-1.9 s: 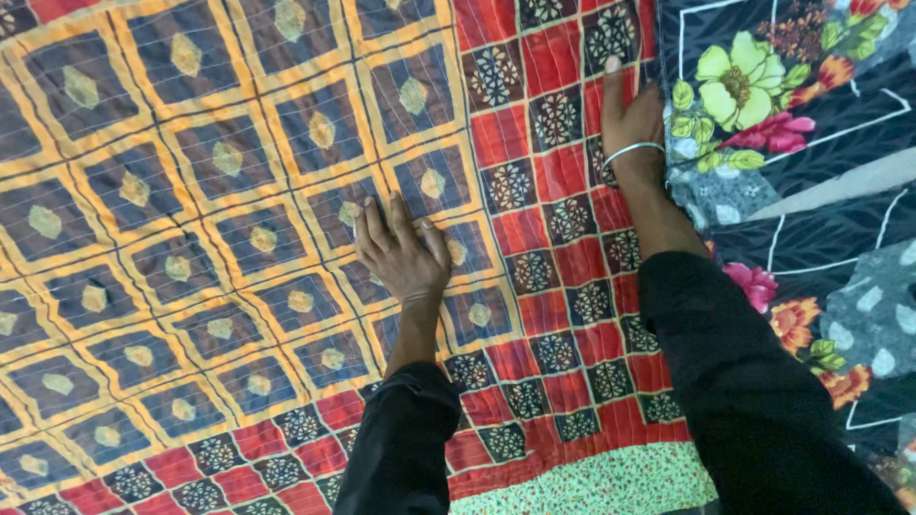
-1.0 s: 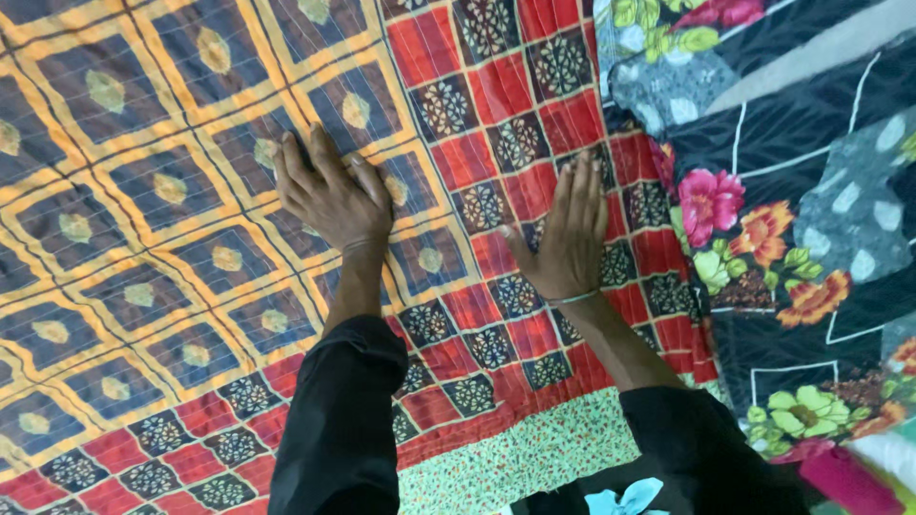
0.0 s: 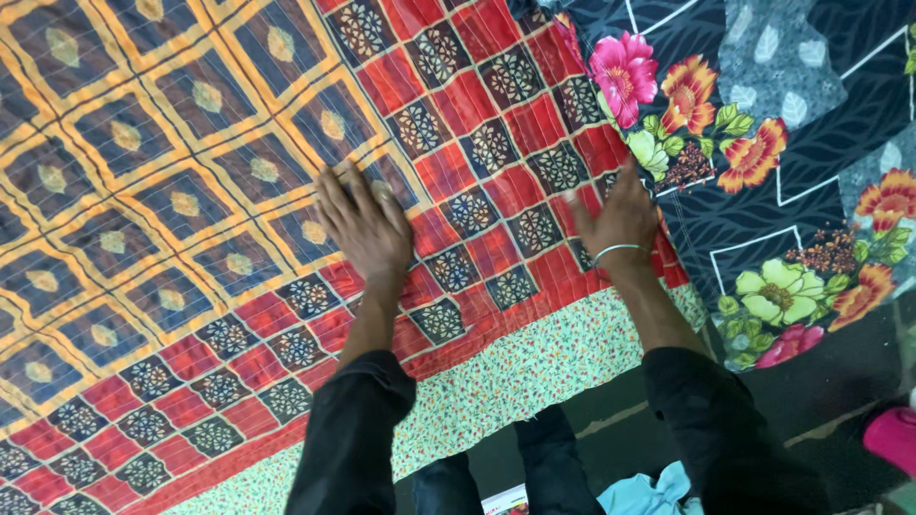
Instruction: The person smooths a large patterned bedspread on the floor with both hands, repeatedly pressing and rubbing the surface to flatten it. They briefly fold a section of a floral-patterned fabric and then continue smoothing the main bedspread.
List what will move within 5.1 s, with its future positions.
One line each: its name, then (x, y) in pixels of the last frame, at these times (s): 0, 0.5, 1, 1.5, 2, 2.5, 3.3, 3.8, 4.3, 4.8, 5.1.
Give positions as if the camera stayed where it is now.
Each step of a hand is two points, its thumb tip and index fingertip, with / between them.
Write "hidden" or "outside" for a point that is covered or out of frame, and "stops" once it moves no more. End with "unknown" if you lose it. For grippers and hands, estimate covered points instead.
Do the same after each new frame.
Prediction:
left hand: (380, 188)/(345, 161) (413, 208)/(381, 180) (419, 203)/(385, 175) (425, 199)/(396, 171) (283, 63)/(257, 39) (269, 9)/outside outside outside outside outside outside
right hand: (565, 196)/(635, 158) (541, 250)/(607, 203) (552, 272)/(614, 225) (600, 253)/(670, 221) (564, 226)/(618, 179) (378, 29)/outside outside outside outside outside outside

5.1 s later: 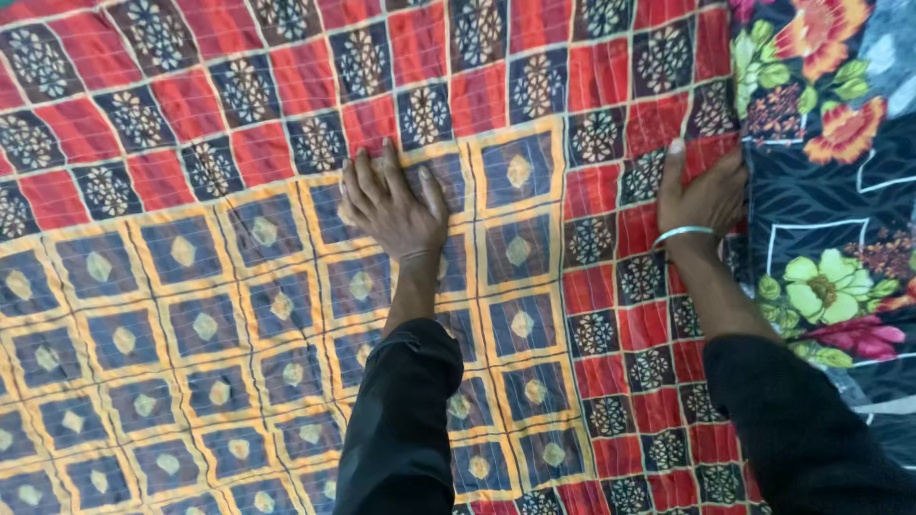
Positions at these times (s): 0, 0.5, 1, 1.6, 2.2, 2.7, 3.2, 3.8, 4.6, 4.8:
left hand: (420, 170)/(385, 143) (413, 161)/(377, 135) (407, 151)/(370, 125) (394, 130)/(354, 101) (402, 120)/(363, 90) (402, 128)/(363, 99) (395, 148)/(354, 121) (398, 152)/(361, 124) (401, 132)/(362, 104) (398, 121)/(363, 97)
right hand: (672, 145)/(743, 141) (588, 95)/(679, 47) (613, 68)/(706, 16) outside outside outside outside (628, 162)/(719, 98) (742, 93)/outside (746, 88)/outside

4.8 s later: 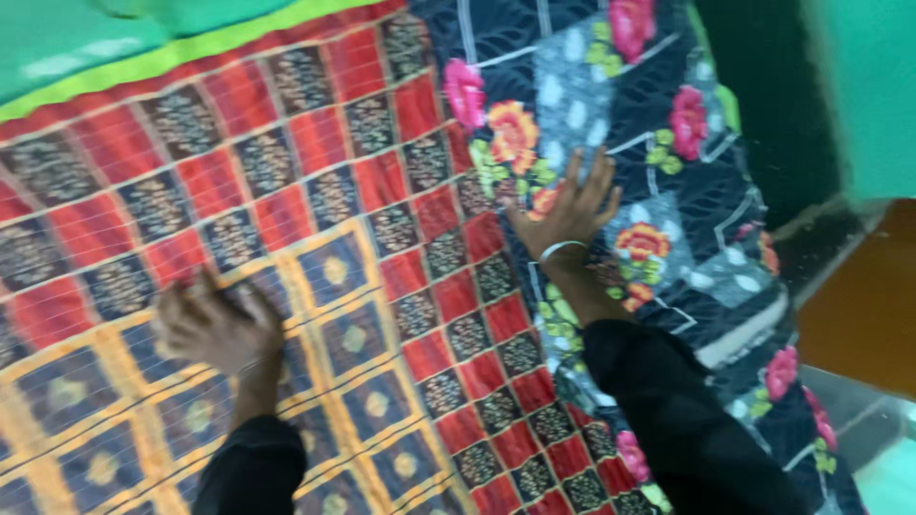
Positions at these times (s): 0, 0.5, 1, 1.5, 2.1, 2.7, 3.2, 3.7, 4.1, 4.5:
dark floral pillow: (766, 422) (766, 422) (766, 422) (766, 422) (766, 422) (766, 422) outside outside (782, 513) (796, 488)
left hand: (238, 286)/(200, 273) (414, 337)/(381, 311) (457, 339)/(431, 316) (450, 340)/(424, 319) (455, 334)/(433, 320) (783, 361)/(755, 313) (754, 366)/(725, 320) (753, 360)/(727, 318) (820, 421)/(794, 392) outside
right hand: (504, 201)/(582, 150) (503, 202)/(572, 154) (510, 208)/(574, 158) (717, 384)/(780, 345) (717, 401)/(770, 366) (817, 478)/(845, 432) outside outside outside outside

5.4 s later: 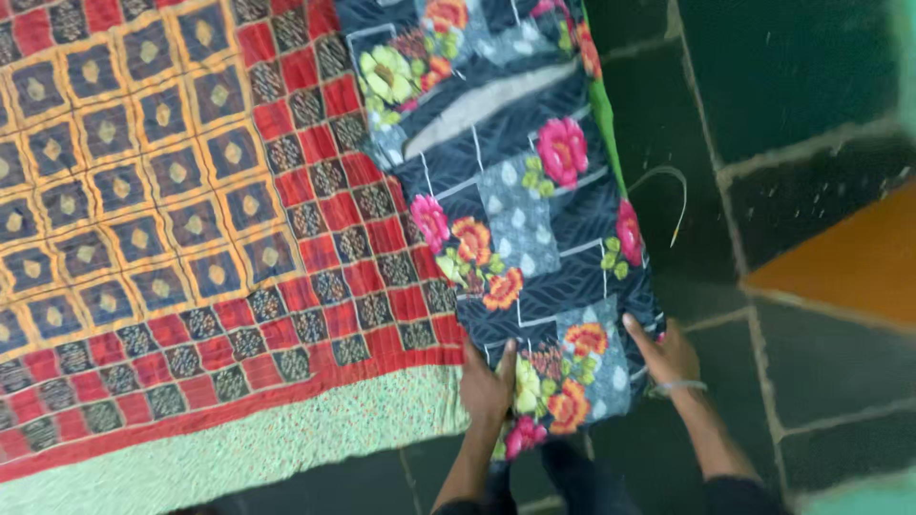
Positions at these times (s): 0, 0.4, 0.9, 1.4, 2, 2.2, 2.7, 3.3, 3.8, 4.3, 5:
dark floral pillow: (522, 265) (529, 277) (528, 250) (529, 259) (529, 270) (531, 262) (531, 262) (531, 262) (527, 253) (503, 223) (492, 147)
dark floral pillow: (451, 43) (451, 43) (451, 43) (451, 43) (451, 43) (438, 25) (434, 7) (448, 31) (461, 46) (445, 43) (419, 8)
left hand: (512, 347)/(462, 339) (413, 251)/(385, 236) (426, 181)/(386, 172) (427, 168)/(388, 161) (417, 145)/(389, 131) (398, 84)/(354, 81) (386, 78)/(359, 104) (376, 76)/(365, 99) (389, 96)/(379, 112) (380, 92)/(383, 102) outside
right hand: (626, 322)/(652, 319) (535, 180)/(583, 131) (517, 119)/(565, 90) (527, 114)/(571, 91) (514, 89)/(545, 35) (484, 61)/(520, 4) (497, 15)/(537, 10) outside (525, 60)/(566, 28) (526, 25)/(545, 26) (483, 9)/outside

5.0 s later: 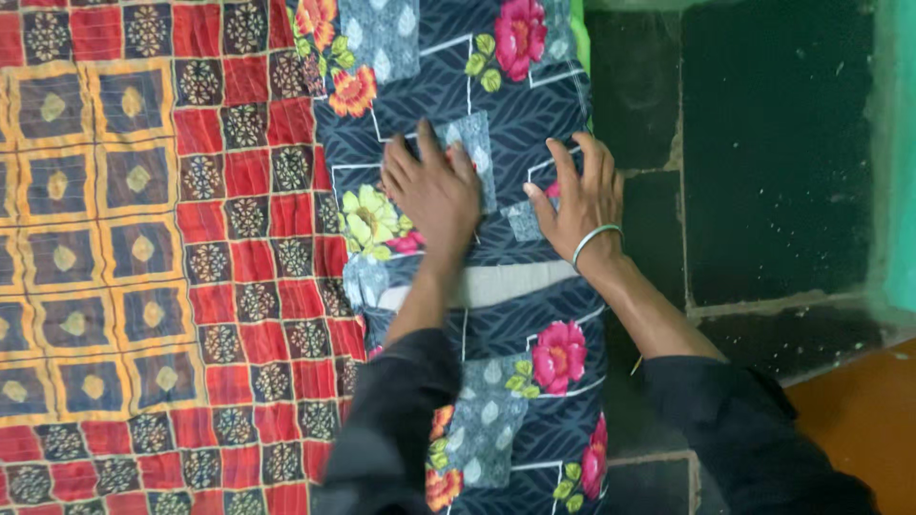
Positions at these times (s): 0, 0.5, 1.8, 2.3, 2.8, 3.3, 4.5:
dark floral pillow: (451, 114) (442, 68) (450, 23) (204, 337) stops
left hand: (454, 142)/(418, 116) (454, 143)/(419, 119) (477, 146)/(447, 115) (495, 155)/(471, 120) (489, 151)/(472, 110) (305, 356)/(289, 336) (181, 401)/(155, 388)
right hand: (530, 190)/(554, 143) (493, 53)/outside (446, 2)/outside (481, 119)/(499, 44) (499, 104)/(518, 44) (342, 373)/(328, 339) (291, 329)/(321, 289)

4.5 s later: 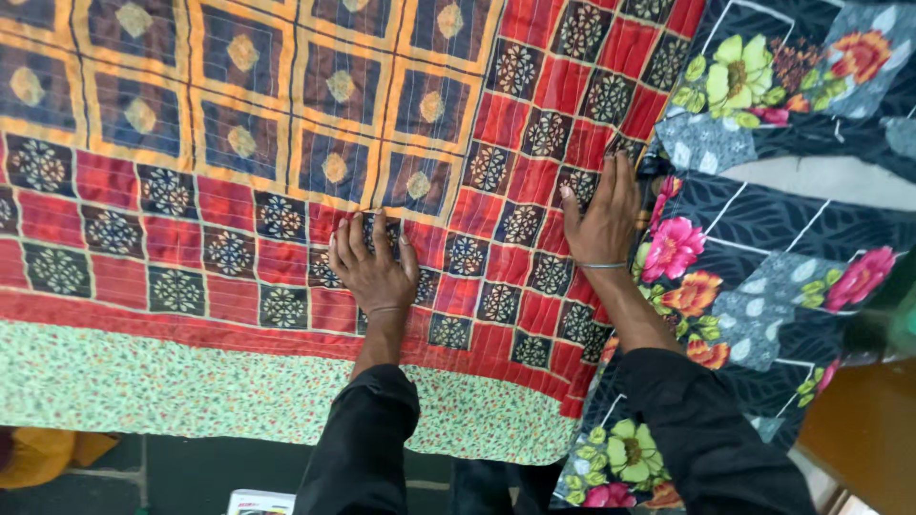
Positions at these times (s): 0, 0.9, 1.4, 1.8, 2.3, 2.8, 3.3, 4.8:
right hand: (563, 193)/(613, 160) (571, 207)/(637, 197) (540, 174)/(614, 159) (548, 185)/(615, 184) (527, 188)/(592, 168) (545, 144)/(615, 129) (556, 200)/(629, 195) (447, 291)/(501, 264)

